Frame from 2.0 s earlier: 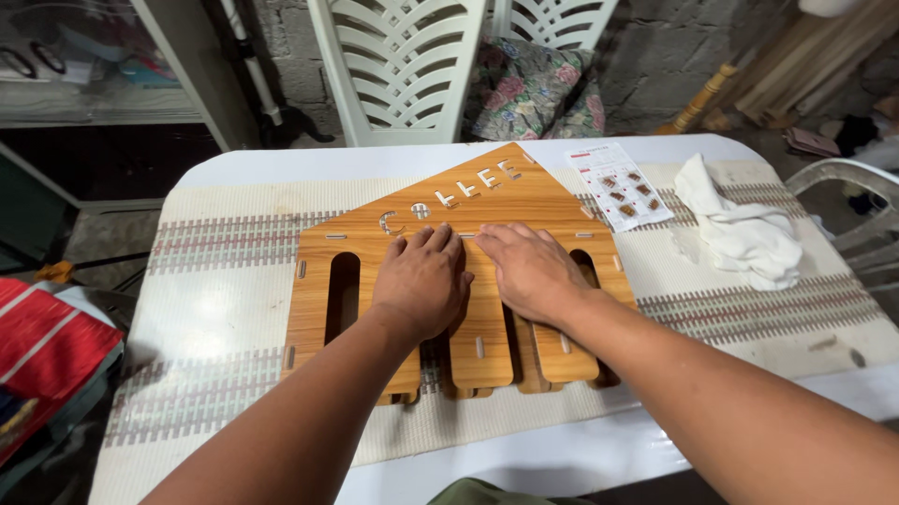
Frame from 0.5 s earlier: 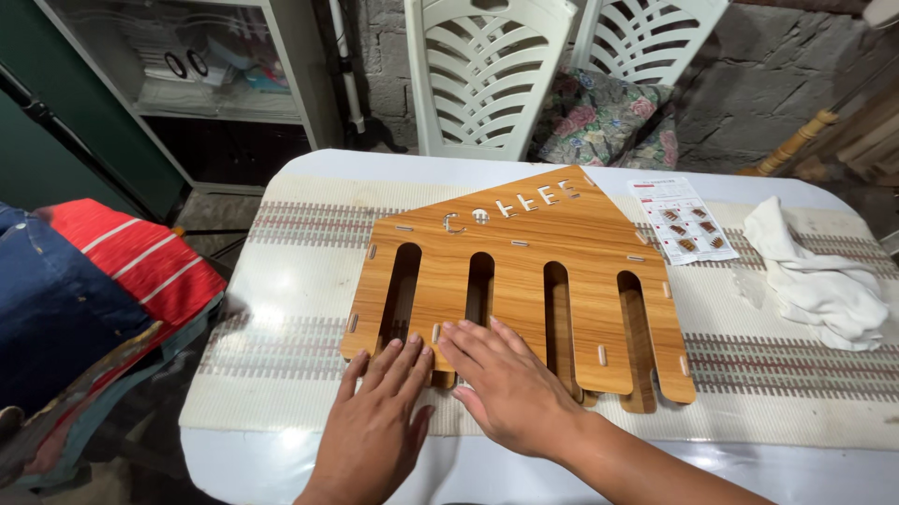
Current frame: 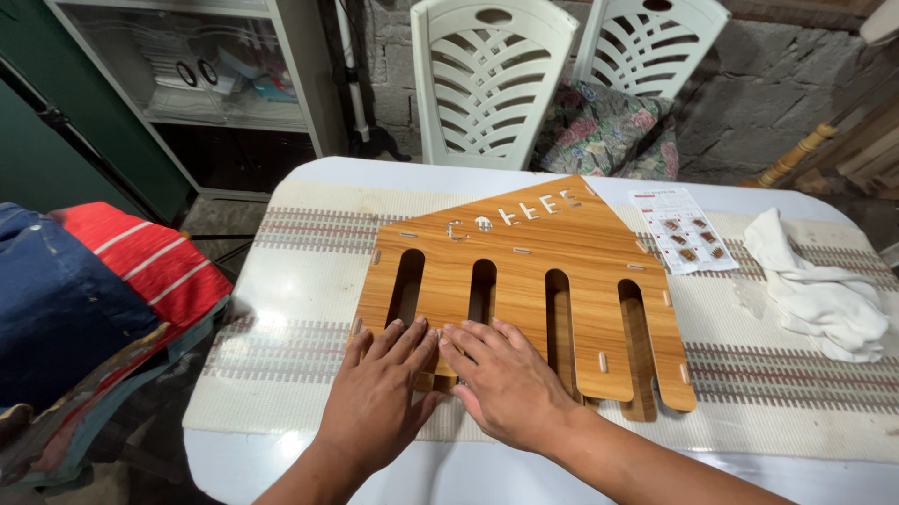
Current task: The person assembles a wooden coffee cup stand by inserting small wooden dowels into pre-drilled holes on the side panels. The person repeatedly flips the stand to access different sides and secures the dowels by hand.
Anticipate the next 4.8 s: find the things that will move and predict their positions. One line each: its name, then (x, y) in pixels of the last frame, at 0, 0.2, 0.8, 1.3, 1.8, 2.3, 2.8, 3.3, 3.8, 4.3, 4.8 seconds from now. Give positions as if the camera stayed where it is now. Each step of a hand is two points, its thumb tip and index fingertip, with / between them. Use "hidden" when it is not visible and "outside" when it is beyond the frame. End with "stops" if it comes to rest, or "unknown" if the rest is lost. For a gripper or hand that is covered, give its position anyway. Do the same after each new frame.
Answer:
left hand: (439, 394)/(432, 327) (440, 399)/(434, 324) (500, 421)/(503, 347) (509, 410)/(519, 336) (513, 399)/(521, 333) (512, 394)/(520, 329) (520, 294)/(508, 249) (520, 276)/(512, 242) (520, 281)/(512, 248) (612, 293)/(608, 250) (639, 297)/(629, 253)
right hand: (459, 392)/(446, 343) (459, 389)/(446, 342) (548, 408)/(542, 357) (542, 401)/(532, 353) (547, 389)/(536, 344) (534, 384)/(530, 342) (543, 301)/(546, 261) (527, 280)/(528, 246) (547, 281)/(544, 252) (648, 291)/(655, 258) (654, 289)/(648, 261)

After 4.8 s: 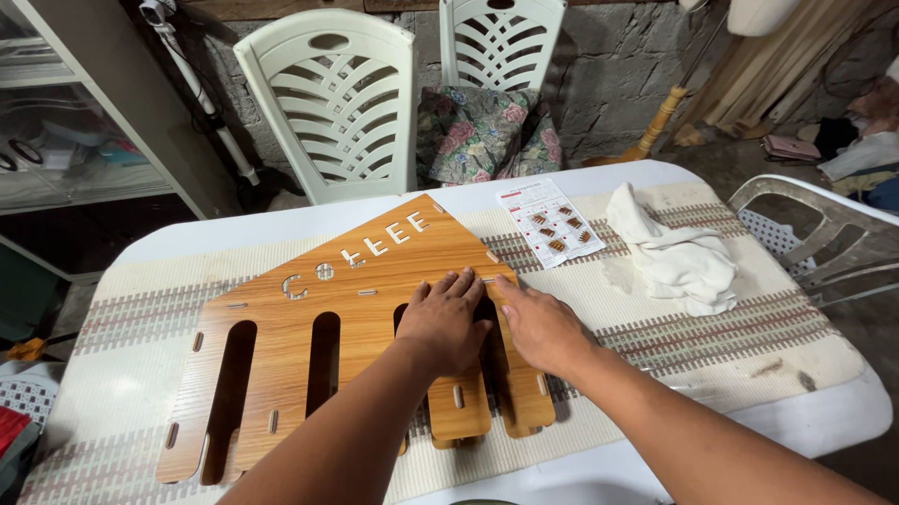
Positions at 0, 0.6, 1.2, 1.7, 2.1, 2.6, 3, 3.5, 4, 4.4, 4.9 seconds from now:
wooden coffee stand with COFFEE cut-out letters: (368, 323) (322, 316) (245, 326) (212, 342) (212, 342) (212, 342) (212, 342) (212, 342) (210, 349) (203, 373) (212, 363)
left hand: (489, 324)/(478, 276) (448, 356)/(442, 294) (355, 374)/(362, 324) (349, 377)/(352, 328) (335, 389)/(341, 338) (303, 501)/(309, 444) outside/(329, 470) (324, 493)/(316, 485) (318, 504)/(307, 477) outside/(201, 494) (289, 463)/(282, 418)
right hand: (508, 309)/(504, 278) (463, 345)/(471, 295) (382, 374)/(396, 334) (372, 373)/(381, 335) (379, 384)/(391, 337) (381, 438)/(373, 377) (400, 414)/(369, 379) (372, 391)/(374, 382) (364, 401)/(374, 396) (314, 480)/(314, 464) (363, 399)/(367, 391)

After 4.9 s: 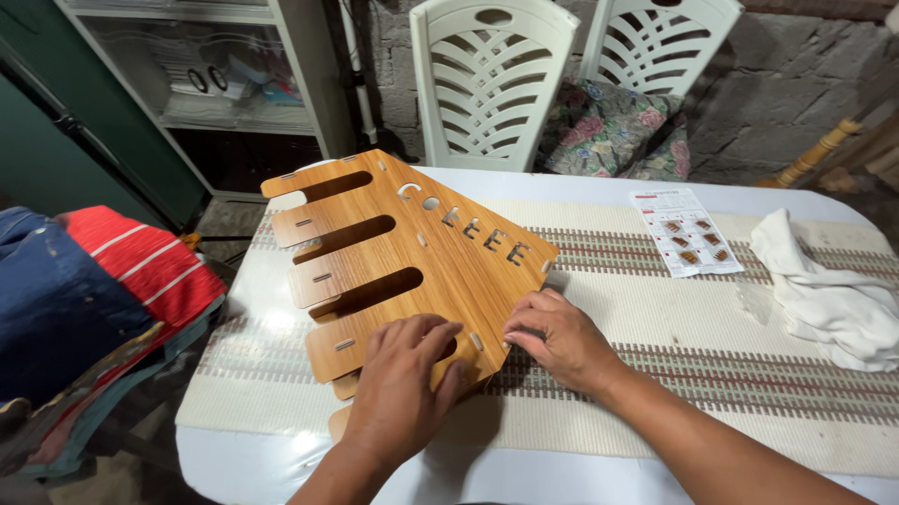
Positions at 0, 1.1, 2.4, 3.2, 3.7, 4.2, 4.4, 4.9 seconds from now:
wooden coffee stand with COFFEE cut-out letters: (410, 267) (396, 275) (434, 239) (404, 240) (342, 223) (375, 234) (402, 263) (422, 276)
left hand: (458, 367)/(456, 328) (349, 362)/(283, 343) (412, 264)/(400, 253) (452, 296)/(341, 194) (380, 291)/(227, 204) (266, 245)/(289, 250) (310, 303)/(337, 298) (336, 324)/(356, 332)
right hand: (508, 338)/(510, 333) (527, 257)/(545, 254) (486, 145)/(492, 106) (480, 234)/(457, 212) (432, 261)/(409, 222) (534, 278)/(530, 262) (537, 289)/(532, 285) (537, 321)/(547, 306)

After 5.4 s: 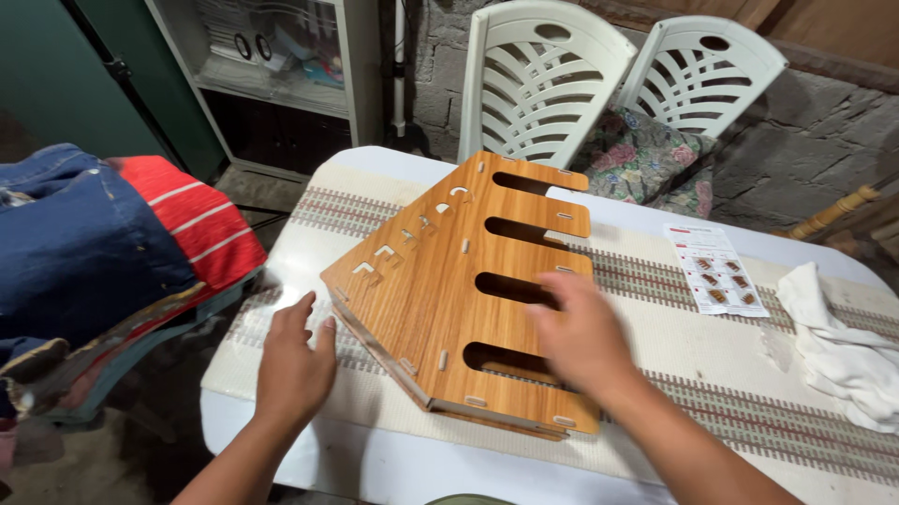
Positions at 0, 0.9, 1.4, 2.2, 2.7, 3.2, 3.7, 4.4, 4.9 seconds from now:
left hand: (330, 323)/(311, 298) (359, 346)/(339, 293) (342, 351)/(344, 294) (395, 391)/(394, 337) (422, 425)/(407, 370) (414, 427)/(405, 366) (438, 416)/(441, 356) (439, 416)/(443, 359) (481, 408)/(479, 402)
right hand: (534, 311)/(542, 280) (365, 329)/(354, 289) (368, 327)/(360, 290) (443, 398)/(426, 353) (443, 412)/(429, 370) (464, 402)/(455, 357) (477, 418)/(460, 369) (475, 420)/(458, 371) (538, 424)/(536, 403)

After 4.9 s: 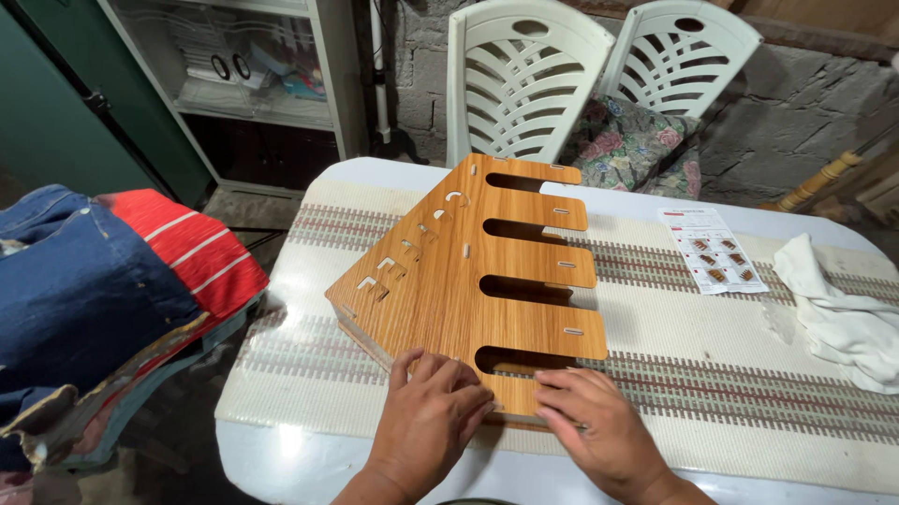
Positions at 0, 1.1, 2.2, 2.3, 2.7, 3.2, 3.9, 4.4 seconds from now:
left hand: (487, 407)/(484, 402) (488, 410)/(484, 406) (484, 411)/(481, 400) (486, 410)/(479, 406) (487, 410)/(482, 406) (460, 255)/(451, 254) (469, 249)/(463, 247) (448, 226)/(430, 214)
right hand: (546, 414)/(541, 394) (572, 420)/(572, 418) (561, 328)/(564, 327) (562, 329)/(565, 329) (564, 328)/(566, 326) (575, 281)/(577, 274) (561, 263)/(567, 266) (558, 217)/(560, 205)

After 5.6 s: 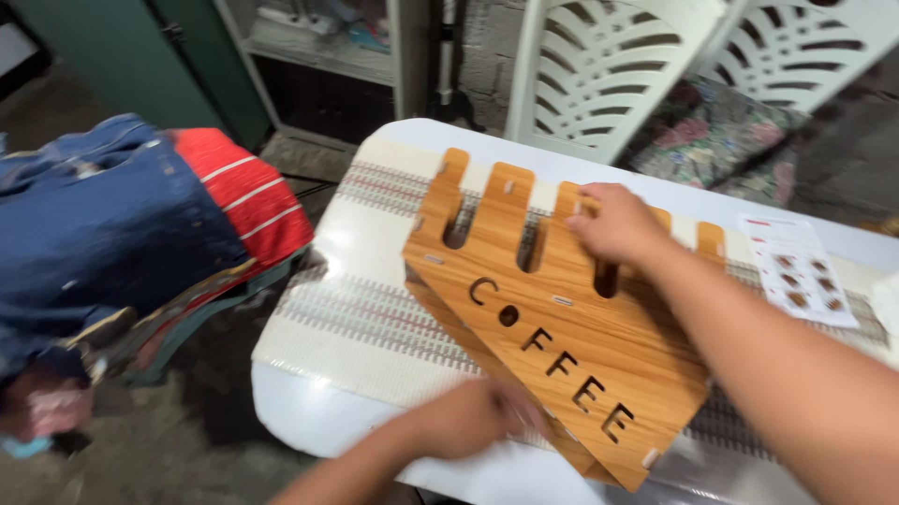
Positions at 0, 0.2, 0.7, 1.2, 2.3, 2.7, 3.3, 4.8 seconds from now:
wooden coffee stand with COFFEE cut-out letters: (565, 302) (561, 311) (561, 311) (561, 311) (561, 311) (569, 316) (571, 320) (545, 199)
left hand: (526, 426)/(540, 429) (391, 273)/(369, 251) (403, 274)/(395, 272) (410, 267)/(406, 270) (420, 251)/(403, 238) (416, 290)/(407, 278) (432, 254)/(414, 253) (401, 233)/(377, 208)
right hand: (569, 220)/(578, 194) (492, 268)/(493, 252) (437, 303)/(442, 299) (443, 291)/(447, 291) (708, 273)/(711, 266) (702, 348)/(700, 345) (686, 295)/(690, 306) (666, 232)/(741, 186)

